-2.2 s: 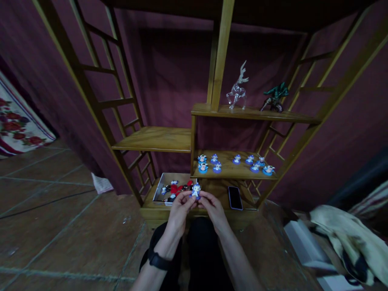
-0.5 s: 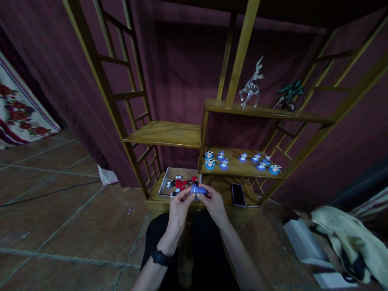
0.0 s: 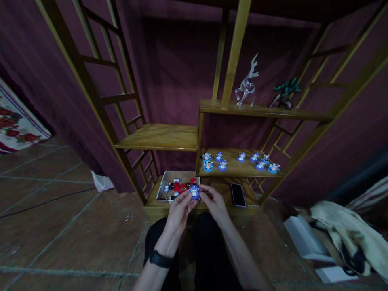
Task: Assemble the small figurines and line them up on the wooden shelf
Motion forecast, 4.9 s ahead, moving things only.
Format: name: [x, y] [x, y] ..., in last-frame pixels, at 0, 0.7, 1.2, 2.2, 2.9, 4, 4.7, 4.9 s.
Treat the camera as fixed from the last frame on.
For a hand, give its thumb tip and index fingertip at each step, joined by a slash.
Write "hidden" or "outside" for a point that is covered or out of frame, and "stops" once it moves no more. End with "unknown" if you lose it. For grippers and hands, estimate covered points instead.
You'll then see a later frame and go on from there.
purple and white figurine with purple base: [195, 192] [209, 189] [221, 188] [238, 190] [234, 185] [234, 183] [232, 186] [226, 186]
left hand: [193, 195]/[192, 191] [207, 193]/[205, 190] [217, 193]/[216, 188] [232, 195]/[232, 190] [233, 191]/[231, 187] [235, 192]/[228, 182] [231, 193]/[228, 186] [227, 195]/[223, 187]
right hand: [201, 195]/[199, 187] [214, 191]/[213, 191] [226, 192]/[226, 184] [240, 188]/[238, 184] [242, 187]/[237, 182] [237, 184]/[235, 177] [237, 187]/[234, 181] [233, 191]/[230, 184]

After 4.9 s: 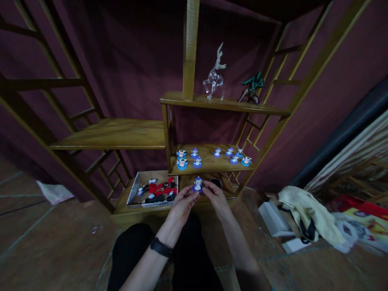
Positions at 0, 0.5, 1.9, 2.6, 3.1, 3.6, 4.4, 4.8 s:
purple and white figurine with purple base: [198, 185] [173, 197] [156, 211] stops
left hand: [199, 194]/[195, 186] [176, 206]/[174, 197] [158, 218]/[157, 211] [155, 218]/[153, 211] stops
right hand: [204, 189]/[201, 182] [178, 205]/[178, 195] [159, 216]/[159, 208] [157, 216]/[157, 208] stops

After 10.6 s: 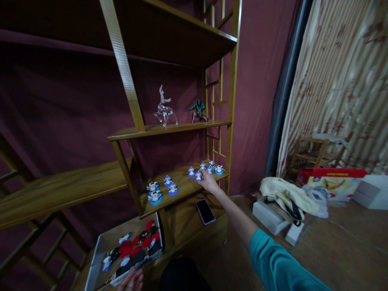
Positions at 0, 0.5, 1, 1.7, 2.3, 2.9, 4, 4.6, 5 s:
small purple and white figurine: [125, 238] [125, 238] [125, 238] [125, 238] [125, 238] [125, 238] [125, 238] [127, 236] [133, 232]
round red figurine base: hidden hidden hidden hidden hidden hidden [83, 262] [103, 249] [105, 247]
right hand: [198, 181]/[197, 172] [201, 183]/[202, 171] [178, 241]/[171, 237] [141, 250]/[134, 251] [124, 247]/[118, 248] [127, 240]/[124, 240] unknown

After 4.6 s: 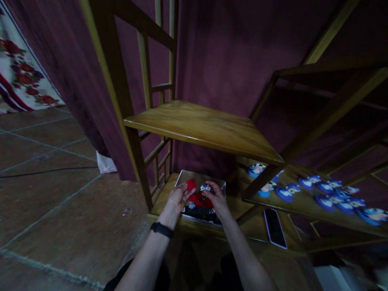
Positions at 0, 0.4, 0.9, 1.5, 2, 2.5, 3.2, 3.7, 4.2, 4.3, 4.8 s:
small purple and white figurine: [206, 188] [208, 186] [205, 187] [204, 188] [205, 186] [203, 186] [201, 187] [201, 184] [200, 184] [199, 182] [195, 184]
round red figurine base: [190, 185] [191, 185] [197, 187] [198, 187] [198, 185] [196, 185] [194, 185] [196, 184] stops
left hand: [188, 186]/[187, 183] [190, 186]/[188, 184] [195, 187]/[194, 186] [198, 187]/[197, 186] [199, 187]/[197, 186] [198, 186]/[196, 186] [197, 187]/[194, 186] [199, 187]/[197, 184] [197, 185]/[195, 183] [197, 185]/[194, 182] [196, 186]/[192, 180]
right hand: [205, 191]/[206, 184] [206, 190]/[207, 183] [204, 190]/[204, 183] [204, 190]/[203, 185] [205, 189]/[205, 183] [203, 189]/[202, 184] [201, 189]/[199, 183] [201, 187]/[200, 181] [199, 187]/[199, 181] [199, 187]/[199, 179] [202, 185]/[200, 179]

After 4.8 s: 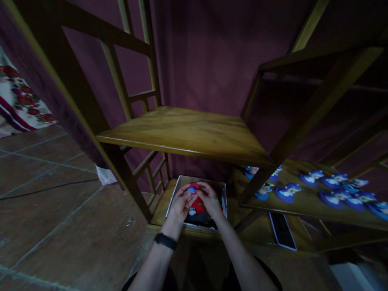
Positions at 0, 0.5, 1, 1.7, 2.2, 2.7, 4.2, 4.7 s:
small purple and white figurine: [192, 190] [198, 185] [198, 188] [192, 187] [194, 190] [195, 189] outside outside
round red figurine base: [193, 188] [197, 191] [197, 196] [192, 196] [193, 198] [195, 197] outside outside
left hand: [193, 192]/[189, 187] [196, 191]/[195, 186] [197, 193]/[195, 192] [189, 192]/[188, 191] [192, 193]/[191, 192] [192, 193]/[191, 192] outside outside
right hand: [199, 192]/[197, 184] [201, 190]/[200, 187] [198, 192]/[199, 192] [198, 191]/[197, 190] [198, 193]/[199, 193] [200, 193]/[199, 190] outside outside

